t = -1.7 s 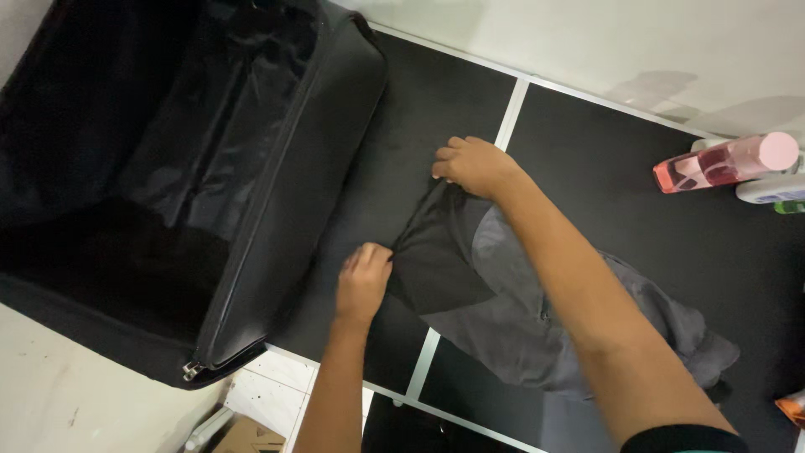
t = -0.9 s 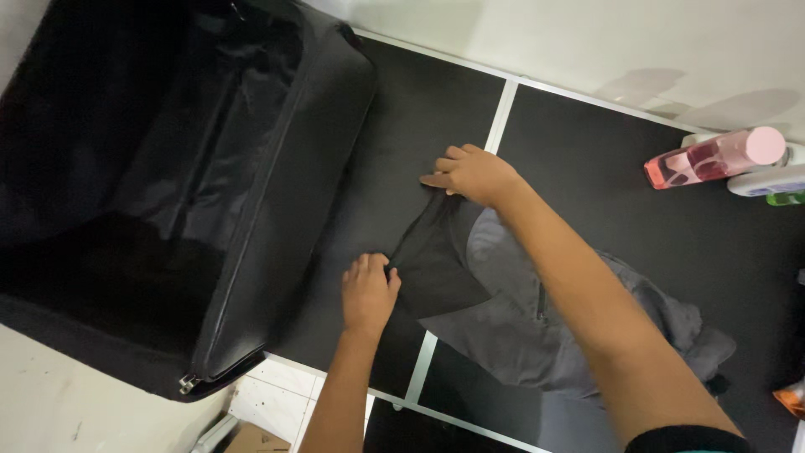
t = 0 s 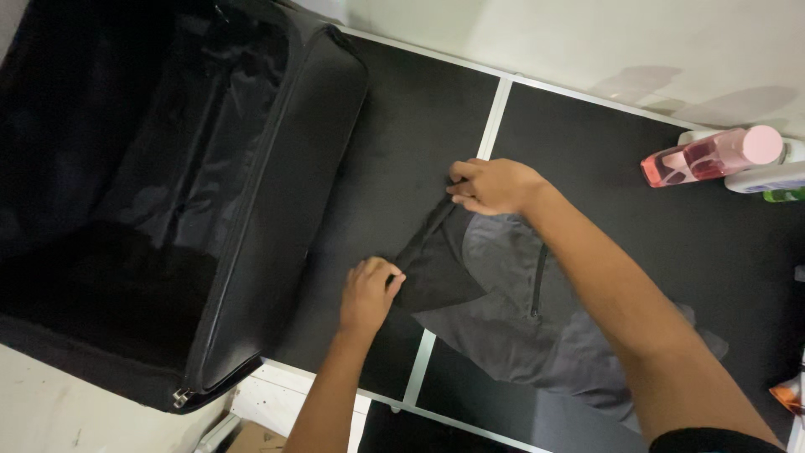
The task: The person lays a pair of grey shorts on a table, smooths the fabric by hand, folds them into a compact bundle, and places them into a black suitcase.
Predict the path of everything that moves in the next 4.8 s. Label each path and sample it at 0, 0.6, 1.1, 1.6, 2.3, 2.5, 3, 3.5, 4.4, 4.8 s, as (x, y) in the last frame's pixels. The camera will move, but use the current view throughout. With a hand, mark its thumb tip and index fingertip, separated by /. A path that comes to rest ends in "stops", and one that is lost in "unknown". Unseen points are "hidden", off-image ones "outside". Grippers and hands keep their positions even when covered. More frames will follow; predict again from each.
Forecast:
grey shorts: (535, 307) (536, 305) (542, 307) (542, 305) (544, 302) (551, 301) (553, 300) (549, 293) (554, 294) (542, 285)
left hand: (402, 279)/(394, 274) (400, 271)/(397, 261) (411, 289)/(413, 274) (422, 269)/(413, 252) (429, 275)/(435, 264) (441, 292)/(444, 272) (438, 271)/(427, 262) (439, 269)/(439, 261) (451, 268)/(444, 255) (442, 256)/(446, 252)
right hand: (456, 201)/(450, 192) (466, 198)/(456, 188) (496, 215)/(487, 203) (485, 195)/(473, 189) (511, 198)/(491, 190) (519, 209)/(498, 192) (502, 197)/(486, 185) (518, 196)/(512, 186) (520, 199)/(513, 186) (523, 192)/(504, 185)

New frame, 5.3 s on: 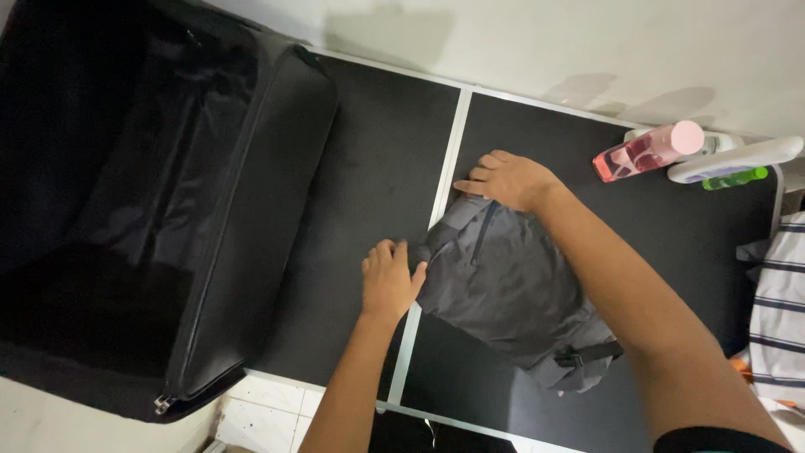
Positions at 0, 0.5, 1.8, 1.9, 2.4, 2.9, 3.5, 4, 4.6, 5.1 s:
grey shorts: (506, 283) (511, 288) (520, 287) (522, 285) (527, 290) (524, 293) (507, 289) (504, 285) stops
left hand: (421, 265)/(401, 243) (432, 277)/(423, 262) (443, 269)/(444, 269) (450, 275)/(455, 268) (471, 284)/(456, 249) (464, 292)/(446, 267) (455, 250)/(459, 241) (463, 253)/(467, 214) (464, 240)/(465, 235) (459, 261)/(468, 233)
right hand: (487, 195)/(458, 184) (496, 205)/(481, 197) (510, 221)/(502, 207) (520, 215)/(508, 207) (533, 225)/(517, 215) (528, 226)/(509, 214) (544, 246)/(531, 223) (541, 254)/(543, 225) (549, 268)/(548, 243) (546, 274)/(550, 260)

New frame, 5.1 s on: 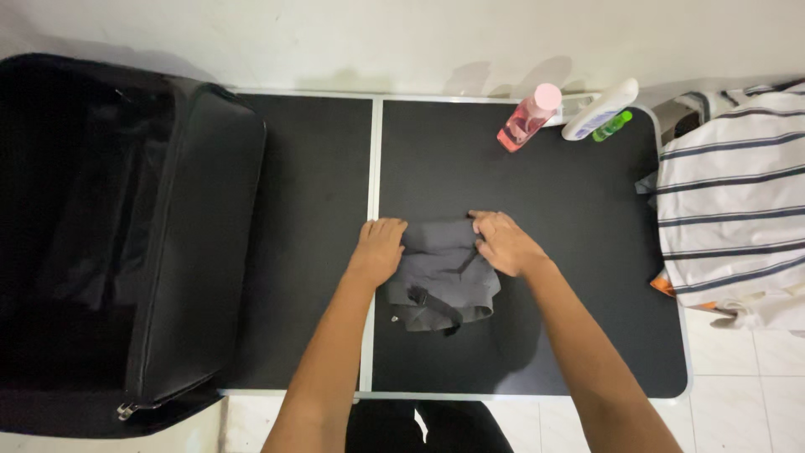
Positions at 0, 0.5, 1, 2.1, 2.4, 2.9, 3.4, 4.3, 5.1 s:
grey shorts: (441, 264) (443, 268) (438, 273) (438, 273) (438, 266) (437, 251) (433, 261) (438, 272) (437, 281)
left hand: (403, 250)/(404, 223) (405, 267)/(408, 225) (400, 262)/(396, 231) (405, 279)/(409, 246) (402, 267)/(395, 248) (404, 247)/(400, 232) (401, 270)/(410, 232) (409, 266)/(419, 248) (404, 302)/(415, 271)
right hand: (480, 244)/(479, 230) (481, 257)/(477, 234) (483, 259)/(474, 237) (479, 273)/(472, 258) (474, 262)/(477, 251) (470, 257)/(471, 229) (464, 272)/(467, 242) (461, 296)/(459, 238) (448, 316)/(451, 277)

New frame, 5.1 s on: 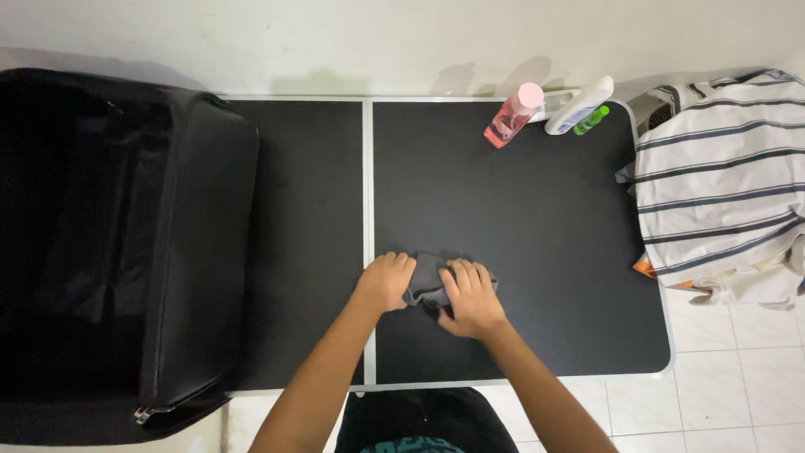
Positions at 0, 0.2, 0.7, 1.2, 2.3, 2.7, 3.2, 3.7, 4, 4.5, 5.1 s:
grey shorts: (431, 278) (432, 287) (431, 299) (432, 306) (390, 326) (355, 329) (293, 301) (225, 271) (163, 251) (81, 206) (143, 213)
left hand: (401, 301)/(409, 270) (404, 303)/(413, 274) (409, 311)/(417, 275) (409, 322)/(418, 286) (365, 348)/(362, 320) (334, 348)/(329, 318) (268, 315)/(265, 288) (208, 289)/(195, 256) (148, 282)/(126, 244) (76, 247)/(39, 207) (150, 246)/(116, 220)
right hand: (445, 312)/(445, 273) (446, 314)/(448, 268) (447, 323)/(444, 286) (449, 331)/(445, 283) (414, 345)/(395, 299) (379, 348)/(363, 300) (310, 319)/(297, 270) (258, 293)/(229, 235) (200, 267)/(160, 204) (133, 214)/(66, 159) (174, 205)/(131, 178)

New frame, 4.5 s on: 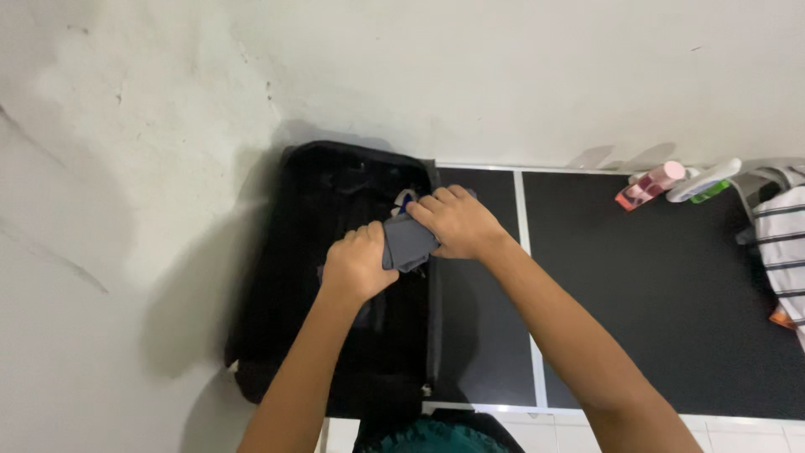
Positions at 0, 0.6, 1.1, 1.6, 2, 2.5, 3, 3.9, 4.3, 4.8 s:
grey shorts: (405, 242) (384, 249) (378, 231) (379, 236) (377, 235) (380, 232) (380, 227) (381, 228) (380, 224) (377, 216)
left hand: (389, 272)/(377, 240) (388, 278)/(366, 255) (389, 263)/(364, 249) (398, 272)/(372, 263) (395, 269)/(369, 239) (399, 269)/(376, 248) (402, 264)/(376, 241) (392, 256)/(381, 238) (391, 253)/(376, 233) (389, 247)/(379, 232)
right hand: (436, 251)/(410, 207) (412, 247)/(385, 223) (398, 223)/(383, 196) (382, 244)/(386, 217) (380, 245)/(382, 224) (383, 246)/(385, 221) (384, 241)/(383, 216) (389, 236)/(391, 213) (389, 233)/(392, 213) (407, 250)/(417, 236)

